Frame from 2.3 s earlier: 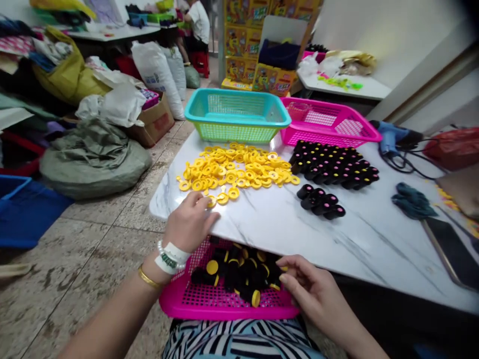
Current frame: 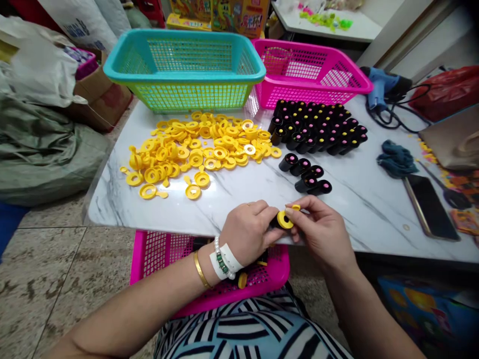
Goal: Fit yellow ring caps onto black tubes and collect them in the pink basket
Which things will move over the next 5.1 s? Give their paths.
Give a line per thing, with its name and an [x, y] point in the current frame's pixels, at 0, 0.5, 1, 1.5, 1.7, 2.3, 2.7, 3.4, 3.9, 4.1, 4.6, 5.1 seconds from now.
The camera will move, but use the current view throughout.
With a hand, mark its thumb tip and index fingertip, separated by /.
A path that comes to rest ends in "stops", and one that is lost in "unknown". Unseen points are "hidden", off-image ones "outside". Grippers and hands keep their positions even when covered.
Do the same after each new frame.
yellow ring cap: [193, 191] [193, 191] [193, 191] [193, 191] [193, 191] [193, 191] [193, 191] [215, 207] [318, 218] [317, 227] [270, 214] [268, 210]
black tube: [306, 183] [306, 183] [306, 183] [306, 183] [306, 183] [306, 183] [306, 183] [306, 183] [306, 183] [303, 187] [261, 213] [260, 213]
left hand: [286, 230]/[279, 219] [283, 231]/[276, 222] [289, 227]/[280, 225] [287, 232]/[284, 213] [284, 231]/[289, 215] [287, 228]/[281, 220] [293, 233]/[280, 218] [228, 230]/[232, 228] [314, 196]/[298, 182] [306, 196]/[299, 183] [268, 222]/[269, 210] [278, 222]/[272, 216]
right hand: [285, 212]/[290, 213] [286, 210]/[291, 213] [282, 209]/[287, 212] [301, 207]/[287, 213] [297, 213]/[292, 218] [293, 212]/[288, 216] [281, 219]/[286, 221] [276, 245]/[271, 240] [327, 221]/[316, 212] [327, 227]/[322, 212] [274, 210]/[275, 210] [268, 203]/[273, 206]

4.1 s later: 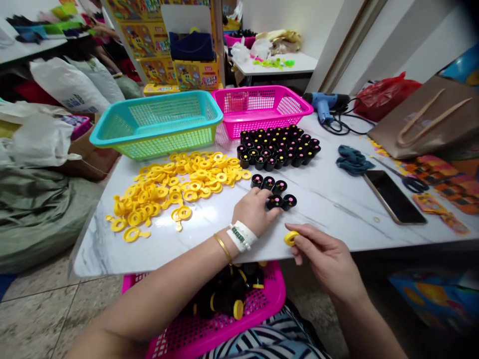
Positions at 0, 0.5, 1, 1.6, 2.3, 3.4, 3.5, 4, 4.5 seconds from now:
yellow ring cap: [291, 238] [248, 235] [244, 232] [253, 235] [250, 236] [239, 277] [230, 298] hidden hidden
black tube: [274, 202] [239, 235] [236, 236] [247, 239] [242, 241] [228, 278] [224, 284] hidden hidden
yellow ring cap: [184, 212] [184, 212] [184, 212] [184, 212] [184, 212] [184, 212] [184, 212] [244, 237] [318, 197]
left hand: [278, 211]/[270, 200] [246, 243]/[245, 230] [250, 242]/[248, 236] [249, 245]/[249, 238] [256, 250]/[250, 229] [223, 282]/[229, 239] [202, 265]/[202, 231] [233, 238]/[239, 237] [288, 218]/[280, 198]
right hand: [294, 238]/[290, 224] [244, 231]/[248, 230] [238, 225]/[246, 227] [244, 228]/[254, 231] [250, 222]/[255, 236] [234, 272]/[237, 271] [231, 288]/[233, 287] [258, 239]/[255, 227] [312, 200]/[312, 201]

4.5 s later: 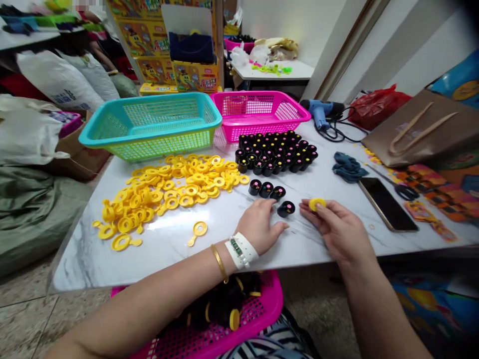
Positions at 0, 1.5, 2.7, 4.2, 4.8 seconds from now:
yellow ring cap: [317, 204] [239, 245] [241, 248] hidden hidden
black tube: [286, 208] [233, 248] [236, 254] hidden hidden
yellow ring cap: [200, 228] [200, 228] [200, 228] [269, 242] [242, 240]
black tube: [255, 187] [255, 187] [255, 187] [239, 223] [233, 244]
left hand: [287, 225]/[279, 205] [246, 255]/[239, 251] [245, 258]/[245, 249] [238, 229]/[243, 216] [245, 250]/[243, 244]
right hand: [312, 207]/[311, 208] [235, 241]/[244, 242] [233, 251]/[238, 242] [268, 240]/[273, 238] [234, 238]/[245, 235]

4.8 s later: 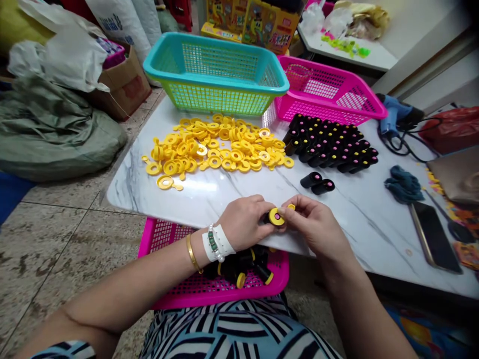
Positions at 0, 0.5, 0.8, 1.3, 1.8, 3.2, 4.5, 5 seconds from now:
yellow ring cap: [277, 216] [277, 217] [278, 219] [276, 228] hidden hidden hidden hidden
black tube: [266, 217] [271, 219] [270, 221] [270, 231] hidden hidden hidden hidden
yellow ring cap: [165, 182] [165, 182] [165, 182] [165, 182] [181, 191] [317, 233] [274, 221] [274, 221]
black tube: [311, 181] [311, 181] [311, 181] [311, 181] [311, 181] [312, 193] [264, 222] [264, 220]
left hand: [280, 227]/[277, 221] [281, 219]/[282, 211] [282, 229]/[282, 216] [273, 240]/[271, 231] [199, 225]/[191, 194] [309, 204]/[305, 192] [271, 229]/[271, 220] [279, 217]/[274, 224]
right hand: [276, 212]/[283, 213] [278, 209]/[283, 214] [293, 210]/[287, 215] [267, 231]/[268, 219] [257, 256]/[253, 246] [321, 235]/[311, 223] [273, 214]/[278, 216] [274, 212]/[280, 214]

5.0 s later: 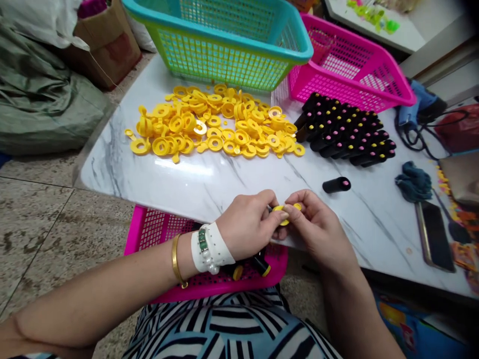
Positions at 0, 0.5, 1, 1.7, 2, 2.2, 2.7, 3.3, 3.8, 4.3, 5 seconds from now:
black tube: [337, 184] [337, 184] [337, 184] [337, 184] [337, 184] [337, 184] [337, 184] [336, 181] [299, 209] [299, 212] [307, 204]
yellow ring cap: hidden hidden hidden [220, 174] [271, 197] [271, 196] [282, 198] [366, 225] [329, 213] [309, 211] [315, 209]
yellow ring cap: hidden hidden hidden [208, 168] [292, 192] [292, 192] [292, 192] hidden hidden hidden hidden
left hand: [288, 211]/[281, 217] [287, 227]/[288, 210] [281, 228]/[278, 216] [223, 202]/[221, 178] [259, 218]/[264, 183] [128, 113]/[116, 90] [223, 155]/[193, 97] [337, 194]/[344, 173] [302, 222]/[307, 206] [312, 224]/[306, 211] [312, 202]/[306, 215]
right hand: [283, 204]/[288, 206] [306, 205]/[296, 205] [281, 212]/[282, 207] [309, 244]/[302, 234] [290, 218]/[288, 201] [276, 209]/[278, 187] [284, 209]/[285, 196] [380, 219]/[354, 215] [335, 209]/[323, 203] [312, 206]/[308, 209] [318, 204]/[315, 206]

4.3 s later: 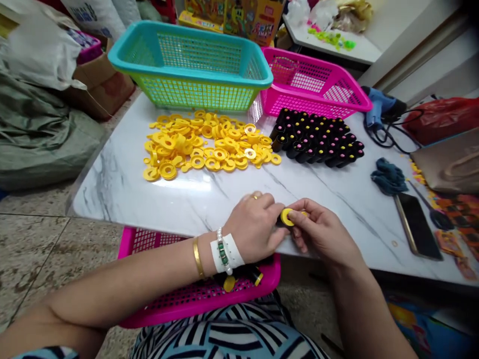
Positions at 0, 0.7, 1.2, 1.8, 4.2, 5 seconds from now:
black tube: [279, 218] [285, 210] [281, 223] [280, 221] hidden hidden
left hand: [290, 229]/[286, 217] [288, 208]/[285, 220] [300, 233]/[292, 218] [288, 227]/[285, 219] unknown
right hand: [288, 212]/[288, 215] [291, 209]/[292, 211] [307, 217]/[302, 213] [284, 207]/[288, 209] [249, 215]/[239, 209] [328, 217]/[320, 214]

